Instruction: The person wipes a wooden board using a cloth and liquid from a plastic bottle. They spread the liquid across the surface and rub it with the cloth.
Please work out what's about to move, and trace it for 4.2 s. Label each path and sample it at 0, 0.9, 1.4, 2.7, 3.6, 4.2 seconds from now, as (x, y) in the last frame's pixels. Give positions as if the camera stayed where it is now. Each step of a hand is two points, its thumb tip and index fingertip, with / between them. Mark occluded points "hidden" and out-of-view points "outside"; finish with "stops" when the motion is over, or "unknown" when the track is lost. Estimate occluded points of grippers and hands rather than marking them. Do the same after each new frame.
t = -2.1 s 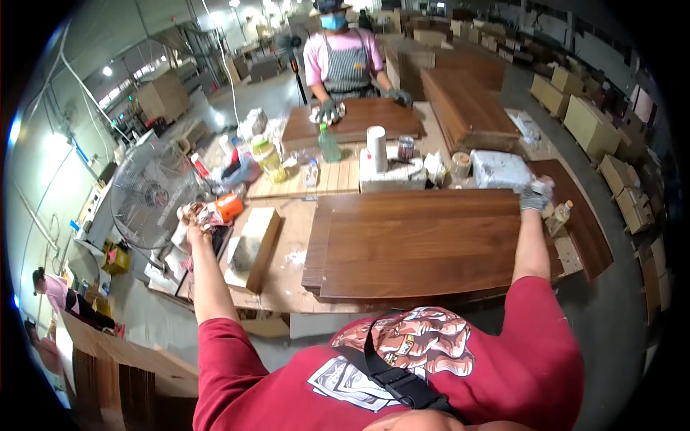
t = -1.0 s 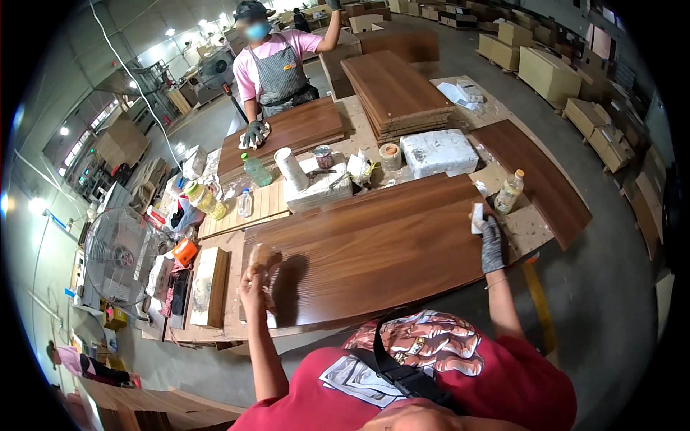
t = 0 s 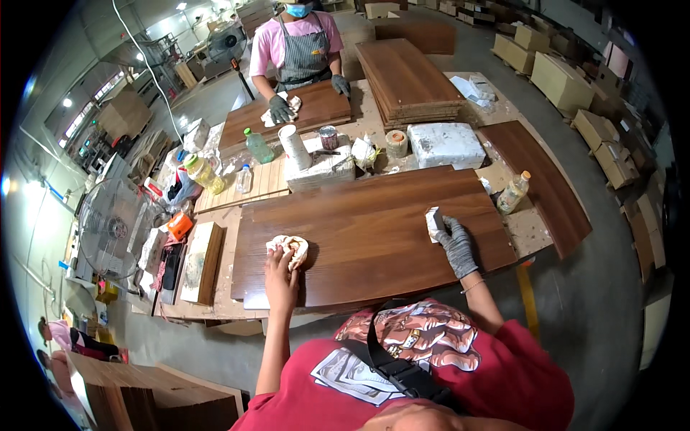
stained white cloth: (288, 250) (311, 243) (310, 246) (302, 250) (296, 251) (295, 251)
small white sanding block: (434, 224) hidden outside (623, 141) (427, 74) (519, 165)
left hand: (294, 270)/(290, 251) (310, 269)/(312, 247) (313, 270)/(313, 248) (299, 273)/(304, 254) (302, 274)/(301, 252) (297, 274)/(297, 252)

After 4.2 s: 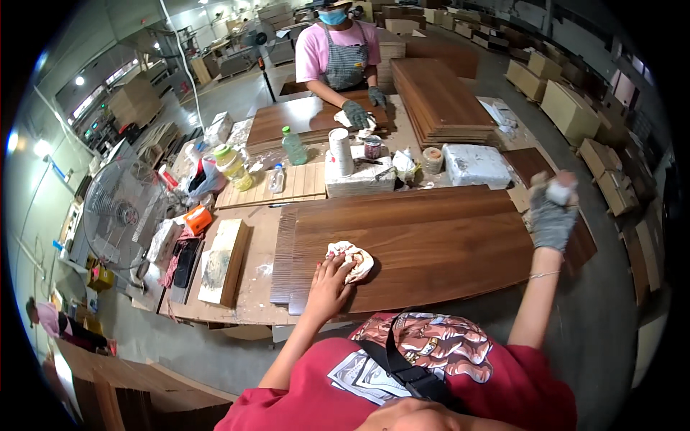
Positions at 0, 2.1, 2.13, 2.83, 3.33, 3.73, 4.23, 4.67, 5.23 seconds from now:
small white sanding block: (561, 190) (393, 196) (398, 195) (496, 190) (520, 192) (509, 190) (459, 194) (382, 198) (305, 206)
right hand: (573, 191)/(560, 172) (390, 202)/(397, 192) (395, 201)/(402, 193) (493, 191)/(502, 184) (518, 188)/(526, 188) (502, 189)/(512, 181) (451, 194)/(461, 191) (378, 201)/(389, 200) (300, 210)/(313, 203)

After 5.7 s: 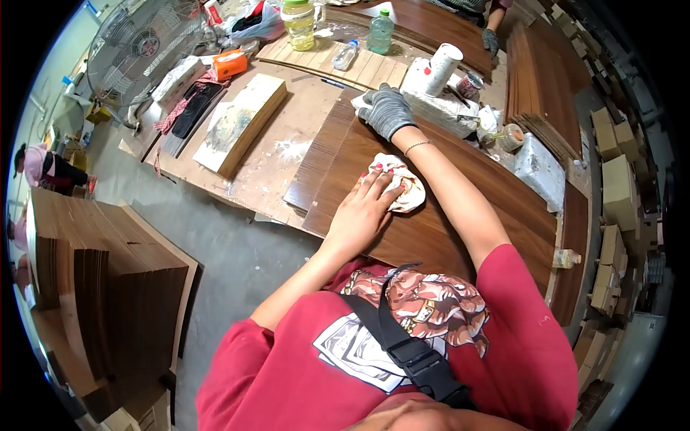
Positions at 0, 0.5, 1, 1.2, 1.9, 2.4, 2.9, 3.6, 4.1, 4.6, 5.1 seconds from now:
stained white cloth: (398, 182) (402, 201) (408, 196) (408, 196) (409, 201) (403, 198) (407, 194) (406, 195) (413, 194) stops
small white sanding block: (360, 103) (348, 130) (315, 199) (307, 215) (350, 117) (472, 122) (462, 110) stops
left hand: (389, 210)/(400, 186) (384, 211)/(394, 191) (404, 223)/(411, 199) (405, 225)/(410, 199) (391, 222)/(408, 200) (391, 226)/(407, 200) (398, 224)/(409, 197) stops
right hand: (359, 110)/(367, 101) (346, 142)/(354, 130) (313, 223)/(319, 203) (308, 234)/(314, 214) (345, 126)/(351, 120) (474, 120)/(470, 116) (458, 113)/(465, 107) (542, 77)/(509, 48) (530, 95)/(507, 60) (574, 83)/(557, 39) (428, 27)/outside

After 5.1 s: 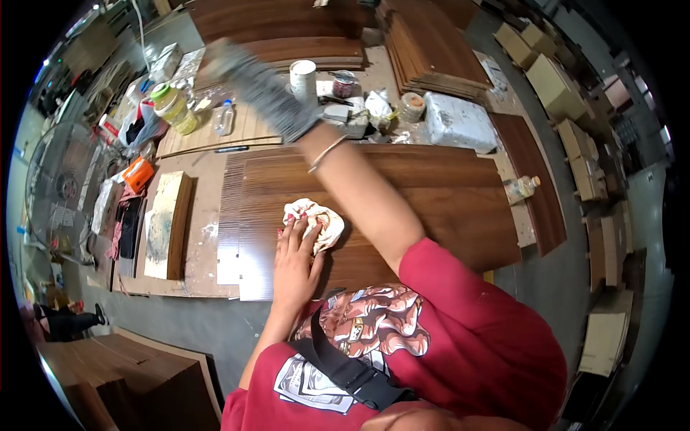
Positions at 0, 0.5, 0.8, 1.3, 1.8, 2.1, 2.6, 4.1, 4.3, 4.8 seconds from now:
stained white cloth: (314, 223) (295, 243) (302, 230) (302, 216) (294, 238) (258, 192) (266, 200) (251, 200) (250, 179) (248, 209)
left hand: (318, 253)/(314, 226) (286, 259)/(267, 227) (269, 265)/(246, 232) (302, 258)/(283, 224) (277, 256)/(266, 229) (272, 254)/(260, 226) (272, 252)/(259, 223) (273, 297)/(279, 298) (272, 294)/(278, 296) (272, 294)/(276, 293)
right hand: (214, 93)/(209, 64) (279, 252)/(270, 213) (291, 253)/(279, 218) (290, 241)/(281, 205) (290, 259)/(273, 227) (249, 217)/(240, 189) (255, 220)/(244, 196) (247, 209)/(236, 199) (243, 191)/(244, 186) (245, 222)/(234, 210)

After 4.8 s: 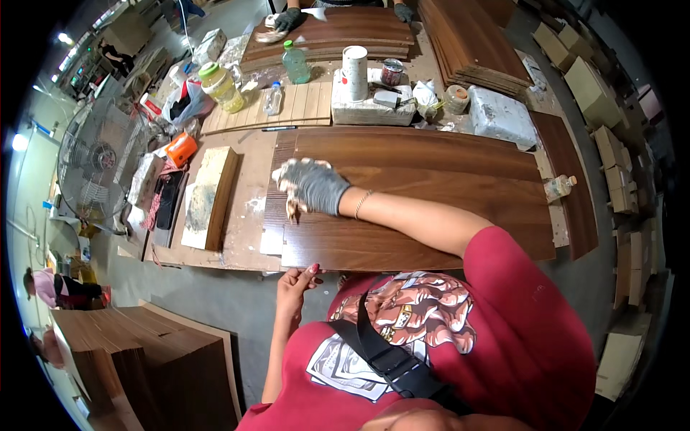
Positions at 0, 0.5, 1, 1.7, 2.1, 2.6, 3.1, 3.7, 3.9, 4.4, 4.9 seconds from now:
stained white cloth: (298, 181) (305, 144) (296, 152) (325, 224) (529, 227) (584, 224) (560, 175) (561, 178) (594, 183) (597, 205) (536, 184)
labeled plastic bottle with orange cap: (560, 187) (560, 187) (560, 187) (560, 187) (560, 187) (560, 187) (556, 194) (557, 193) (576, 180) (595, 183) (512, 215)
dark brown wooden board: (424, 201) (426, 204) (421, 202) (419, 201) (417, 198) (437, 197) (428, 200) (424, 198) (416, 201) stops
left hand: (313, 267)/(316, 268) (313, 265)/(315, 268) (312, 270)/(314, 271) (302, 279)/(308, 280) (317, 257)/(322, 260) (373, 220)/(377, 208) (477, 222)/(477, 201) (483, 221)/(479, 200) (481, 222)/(477, 199) (483, 225)/(477, 193) (491, 243)/(480, 198)
right hand: (293, 194)/(284, 181) (296, 158)/(292, 149) (287, 164)/(289, 159) (328, 248)/(310, 221) (522, 225)/(529, 215) (587, 220)/(595, 213) (560, 176)/(567, 166) (563, 174)/(569, 169) (588, 178)/(593, 174) (604, 191)/(599, 180) (534, 193)/(533, 179)

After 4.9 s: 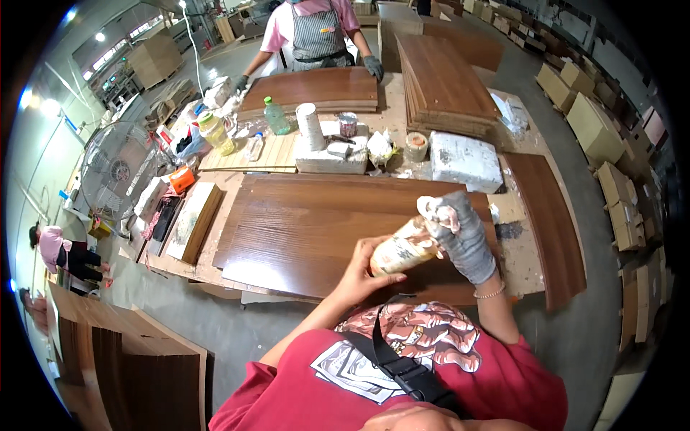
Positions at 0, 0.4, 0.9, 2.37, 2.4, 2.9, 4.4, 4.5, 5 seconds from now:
stained white cloth: (439, 217) (432, 216) (419, 230) (413, 221) (419, 217) (559, 197) (481, 240) (475, 248) (473, 243)
labeled plastic bottle with orange cap: (405, 248) (356, 252) (357, 252) (370, 253) (375, 250) (516, 214) (520, 224) stops
left hand: (399, 279)/(387, 235) (347, 283)/(332, 246) (341, 280)/(334, 243) (351, 278)/(347, 244) (357, 277)/(352, 243) (337, 262)/(329, 234) (287, 116)/(281, 99) (280, 99)/(276, 91) (313, 137)/(314, 115)
right hand: (434, 225)/(438, 212) (458, 206)/(438, 197) (424, 214)/(407, 204) (417, 229)/(420, 214) (417, 227)/(424, 212) (556, 200)/(562, 187) (488, 234)/(493, 227) (477, 237)/(483, 231) (478, 240)/(485, 231)

